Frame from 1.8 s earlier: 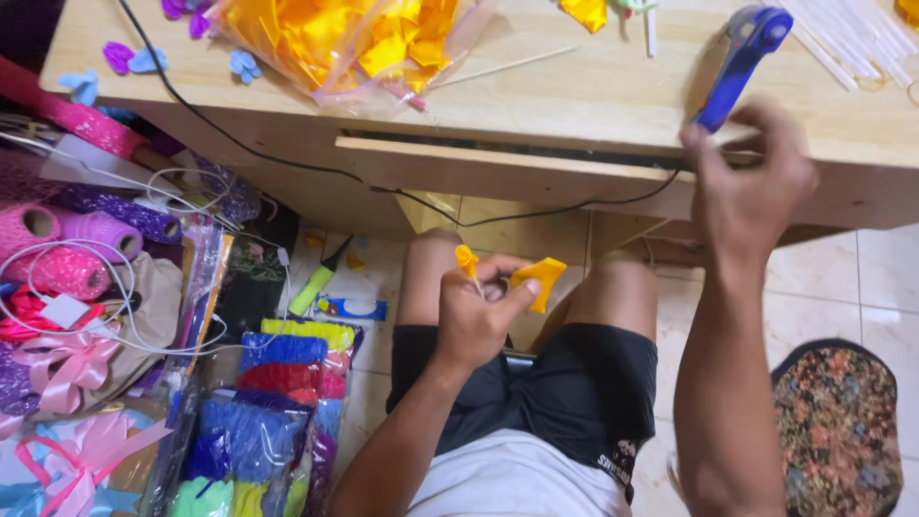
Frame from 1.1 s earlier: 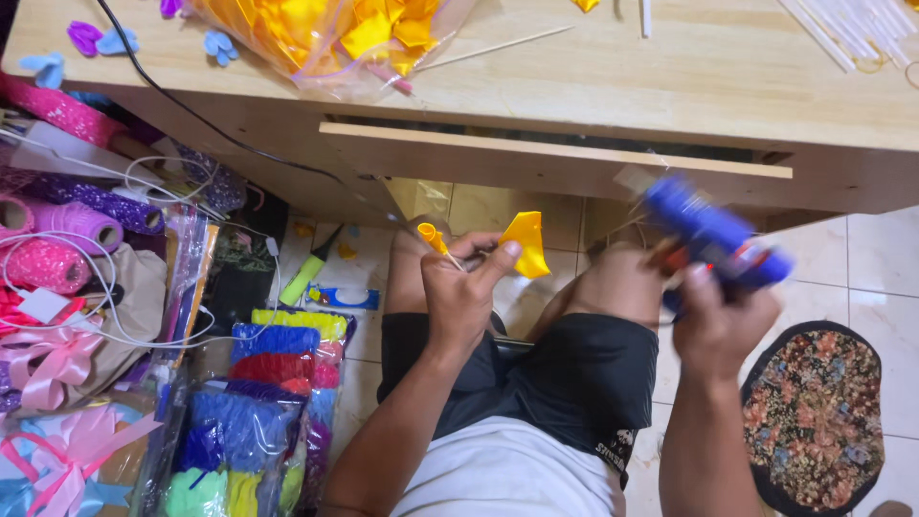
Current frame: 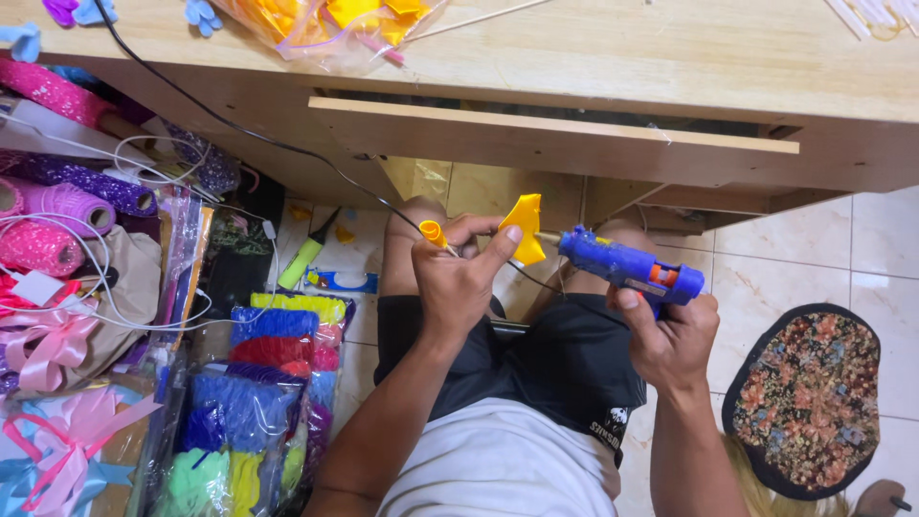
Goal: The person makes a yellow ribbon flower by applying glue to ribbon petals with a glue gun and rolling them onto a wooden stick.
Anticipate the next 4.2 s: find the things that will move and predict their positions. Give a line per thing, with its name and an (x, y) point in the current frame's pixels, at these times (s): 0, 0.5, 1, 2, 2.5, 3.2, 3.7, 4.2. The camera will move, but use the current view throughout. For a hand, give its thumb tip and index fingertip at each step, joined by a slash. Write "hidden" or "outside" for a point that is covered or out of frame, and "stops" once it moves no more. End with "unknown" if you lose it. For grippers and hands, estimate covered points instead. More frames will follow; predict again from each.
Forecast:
blue hot glue gun: (632, 269) (626, 269) outside (728, 56) stops
yellow ribbon rose on a wooden stick: (432, 233) (410, 232) (474, 264) (530, 283) (759, 217) (645, 227) (595, 256) (550, 282)
yellow ribbon petal: (524, 228) (520, 229) (568, 297) (548, 269) (539, 257) (539, 247) (549, 239) (543, 254)
left hand: (520, 230)/(510, 222) (511, 227)/(506, 226) (556, 296)/(554, 288) (559, 289)/(541, 295) (524, 263)/(530, 254) (524, 249)/(524, 232) (537, 257)/(536, 244) (534, 259)/(530, 265)
right hand: (614, 285)/(621, 309) (622, 291)/(631, 304) (732, 31)/(743, 26) (516, 298)/(519, 290) (751, 247)/(727, 217) (671, 242)/(611, 217) (601, 275)/(608, 272) (572, 285)/(579, 287)

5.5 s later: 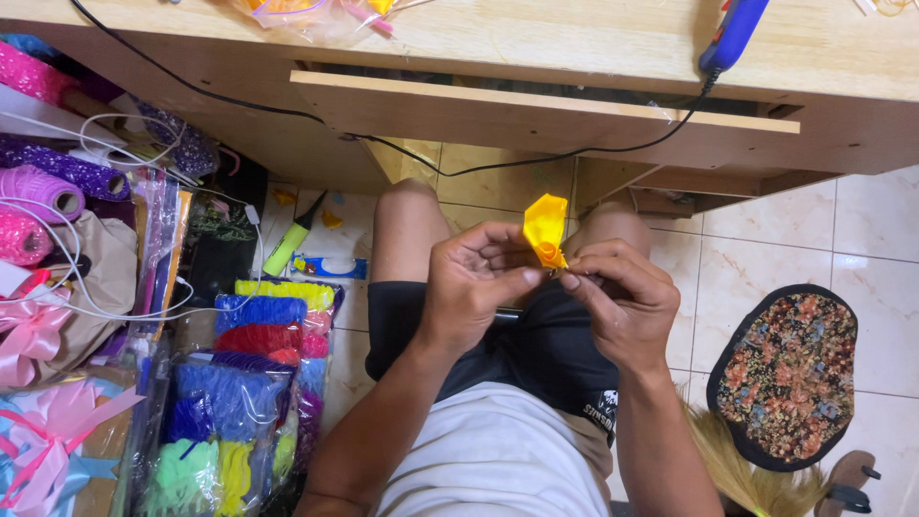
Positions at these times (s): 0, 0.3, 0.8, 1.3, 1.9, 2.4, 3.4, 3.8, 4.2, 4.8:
yellow ribbon rose on a wooden stick: (550, 256) (546, 251) (545, 259) (542, 264) (545, 253) (543, 257) (542, 259) (551, 274) (558, 287) (569, 302)
yellow ribbon petal: (544, 224) (549, 231) (560, 233) (565, 248) (551, 233) (556, 241) (559, 245) (569, 262) (573, 275) (580, 288)
left hand: (543, 275)/(531, 236) (553, 274)/(530, 232) (554, 283)/(533, 239) (557, 287)/(534, 250) (563, 282)/(544, 242) (559, 284)/(540, 239) (560, 281)/(543, 238) (566, 308)/(552, 259) (573, 311)/(560, 270) (575, 322)/(576, 283)
right hand: (557, 269)/(567, 272) (553, 273)/(566, 271) (554, 279)/(563, 277) (552, 284)/(558, 284) (557, 280)/(563, 280) (558, 286)/(560, 283) (561, 284)/(560, 286) (571, 293)/(570, 299) (581, 295)/(577, 304) (590, 306)/(585, 317)

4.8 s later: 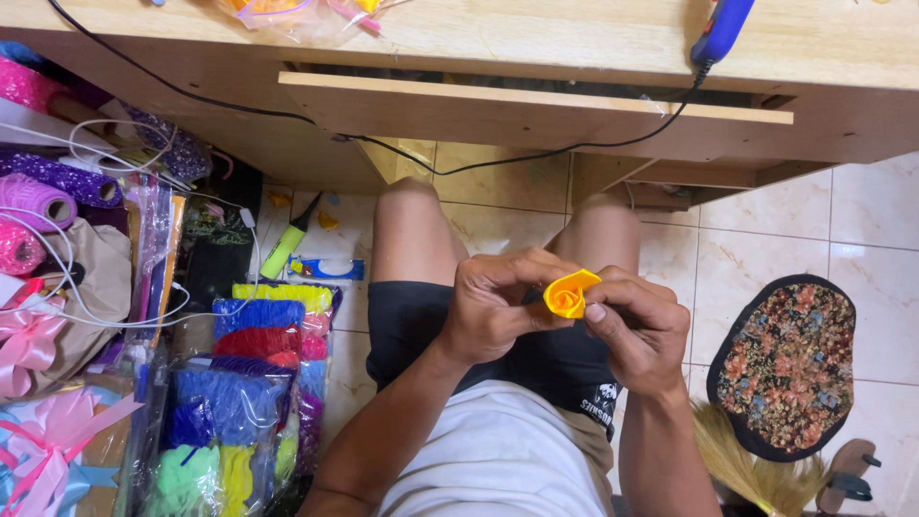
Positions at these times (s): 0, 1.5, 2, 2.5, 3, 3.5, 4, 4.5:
yellow ribbon rose on a wooden stick: (566, 299) (574, 309) (591, 313) (582, 275) (581, 308) (501, 239) (512, 229) (499, 221)
left hand: (572, 319)/(572, 280) (593, 330)/(601, 301) (585, 335)/(591, 319) (579, 326)/(578, 255) (577, 324)/(590, 293) (511, 252)/(519, 244) (512, 246)/(523, 254) (563, 231)/(541, 206)
right hand: (587, 302)/(582, 313) (582, 311)/(565, 321) (585, 329)/(575, 332) (571, 302)/(556, 307) (548, 318)/(547, 295) (562, 181)/(565, 172) outside (605, 170)/(624, 172)

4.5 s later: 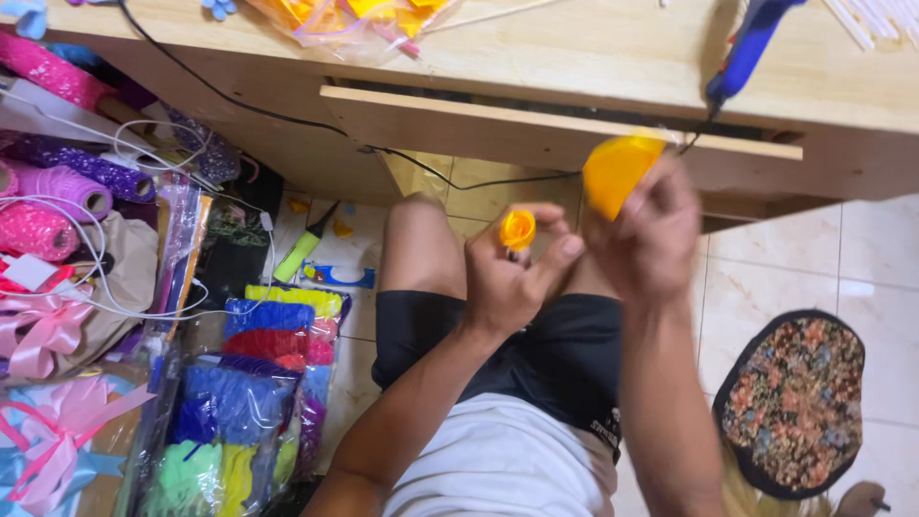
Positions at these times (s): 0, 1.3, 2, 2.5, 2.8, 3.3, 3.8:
blue hot glue gun: (748, 40) (678, 250) (641, 275) (624, 277) (760, 120) (742, 20) (722, 62)
yellow ribbon rose on a wooden stick: (517, 230) (477, 234) (481, 237) (458, 233) (466, 241) (487, 245) (522, 256)
yellow ribbon petal: (619, 172) (541, 219) (544, 215) (536, 213) (544, 226) (562, 232) (575, 244)
left hand: (578, 241)/(558, 218) (535, 239)/(520, 218) (539, 241)/(522, 223) (530, 233)/(514, 213) (533, 244)/(523, 227) (548, 251)/(538, 233) (575, 270)/(558, 258)
right hand: (621, 186)/(638, 189) (648, 266)/(637, 268) (621, 296)/(617, 313) (610, 299)/(616, 314) (736, 132)/(739, 147) (698, 46)/(737, 24) (547, 275)/(582, 199)

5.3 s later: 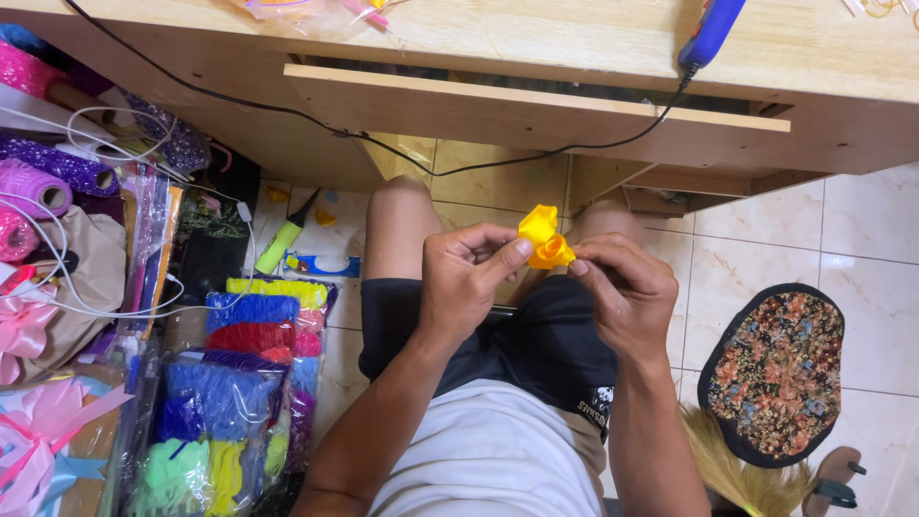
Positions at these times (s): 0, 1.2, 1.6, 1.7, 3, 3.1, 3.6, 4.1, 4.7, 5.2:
yellow ribbon rose on a wooden stick: (553, 253) (559, 264) (563, 271) (564, 272) (565, 288) (567, 288) (559, 284) (561, 260) (564, 272) (567, 270)
yellow ribbon petal: (537, 227) (564, 242) (576, 252) (578, 260) (582, 277) (584, 279) (581, 282) (582, 258) hidden hidden
left hand: (531, 242)/(528, 234) (567, 289)/(548, 243) (577, 297)/(564, 254) (578, 300)/(567, 257) (588, 326)/(579, 281) (590, 325)/(581, 283) (589, 309)/(581, 282) (578, 284)/(565, 257) (577, 275)/(564, 262) (578, 312)/(573, 269)
right hand: (569, 256)/(572, 253) (568, 268)/(572, 274) (574, 277)/(577, 282) (572, 279)/(577, 284) (575, 296)/(574, 309) (575, 297)/(574, 308) (571, 295)/(565, 304) (590, 277)/(587, 256) (626, 274)/(581, 266) (557, 287)/(558, 291)

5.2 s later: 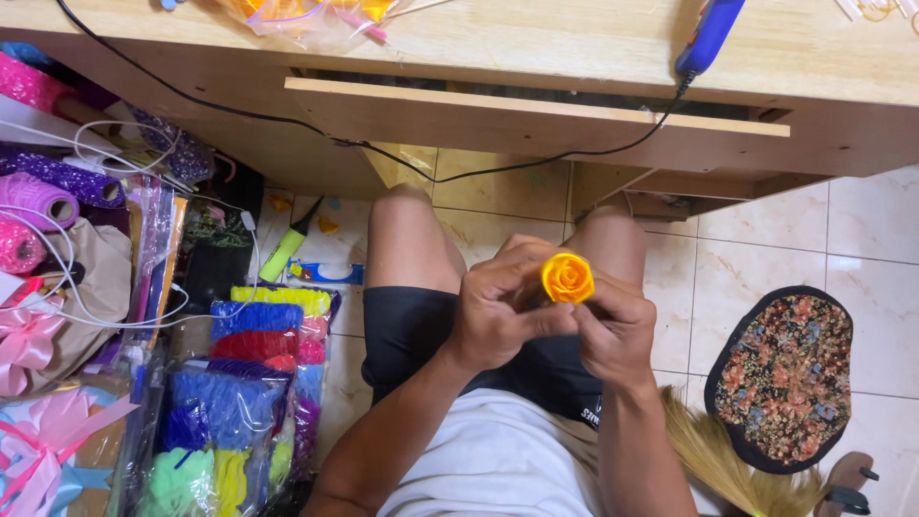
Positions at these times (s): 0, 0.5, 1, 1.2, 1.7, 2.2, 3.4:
yellow ribbon rose on a wooden stick: (567, 279) (568, 286) (571, 265) (568, 266) (575, 265) (577, 263) (577, 252)
left hand: (579, 321)/(573, 278) (582, 306)/(577, 271) (556, 298)/(543, 260) (557, 292)/(539, 265) (560, 294)/(542, 270) (595, 283)/(549, 266) (560, 297)/(535, 248)

